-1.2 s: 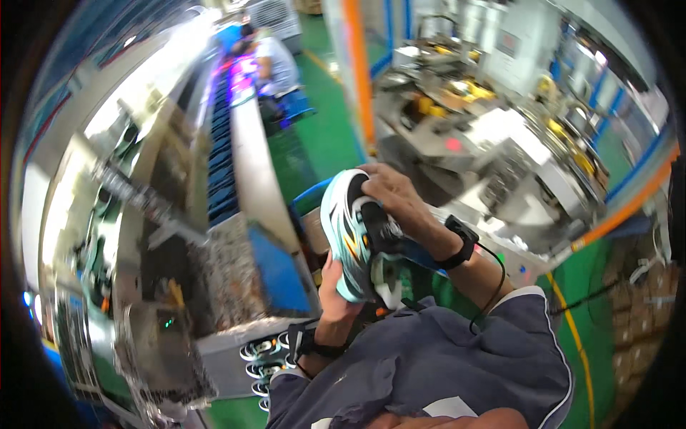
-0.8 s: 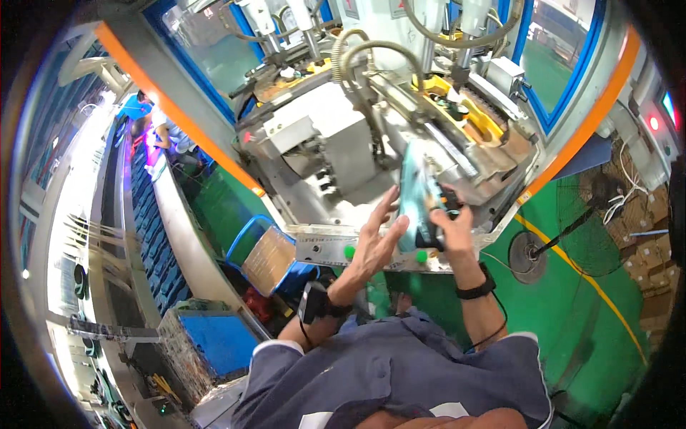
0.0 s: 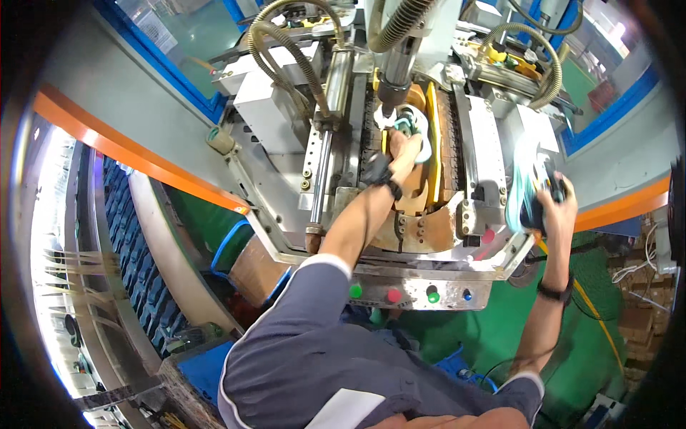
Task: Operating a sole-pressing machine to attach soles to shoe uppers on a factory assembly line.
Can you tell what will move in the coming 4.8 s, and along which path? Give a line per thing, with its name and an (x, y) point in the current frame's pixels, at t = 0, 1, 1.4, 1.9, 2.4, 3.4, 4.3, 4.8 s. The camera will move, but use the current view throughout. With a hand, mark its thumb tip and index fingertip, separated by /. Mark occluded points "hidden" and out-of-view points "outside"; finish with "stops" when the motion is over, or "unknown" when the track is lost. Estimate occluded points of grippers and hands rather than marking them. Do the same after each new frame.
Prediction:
black and mint sneaker: (533, 193) (397, 144) (397, 144) hidden hidden hidden hidden hidden
black and mint sneaker: (411, 129) (297, 349) (296, 411) outside outside outside stops
black and mint sneaker: hidden hidden hidden hidden outside outside (529, 235) (426, 129)
black and mint sneaker: hidden hidden hidden hidden hidden hidden (418, 120) (368, 196)
left hand: (417, 139)/(403, 131) (310, 349)/(307, 341) (308, 403)/(311, 396) outside outside (215, 415)/(185, 394) (436, 136)/(408, 120) (354, 218)/(356, 205)
right hand: (541, 193)/(553, 177) (344, 269)/(342, 267) (338, 258)/(335, 253) (121, 422)/(116, 415) outside outside/(145, 407) (534, 249)/(548, 231) (431, 118)/(448, 107)

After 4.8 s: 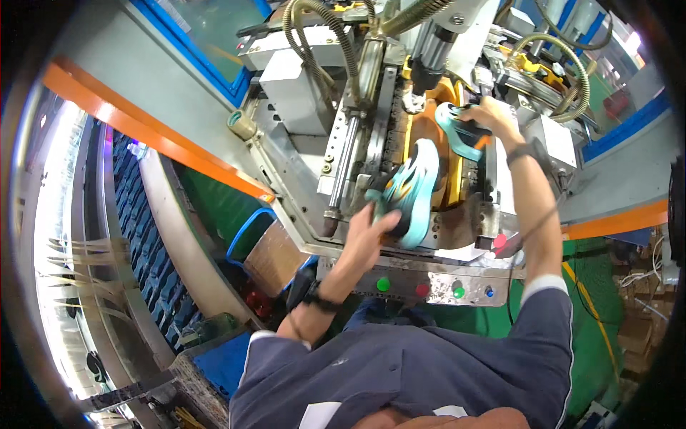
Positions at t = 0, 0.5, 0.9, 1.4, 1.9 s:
black and mint sneaker: (463, 129) (411, 132) (417, 195) (417, 195) hidden
black and mint sneaker: (409, 193) (314, 324) (349, 384) (322, 412) (310, 418)
left hand: (397, 215)/(396, 200) (321, 347)/(314, 334) (360, 393)/(358, 389) (328, 404)/(329, 414) (307, 417)/(305, 424)
right hand: (466, 118)/(480, 108) (403, 135)/(410, 123) (366, 266)/(363, 264) (287, 285)/(280, 282) outside

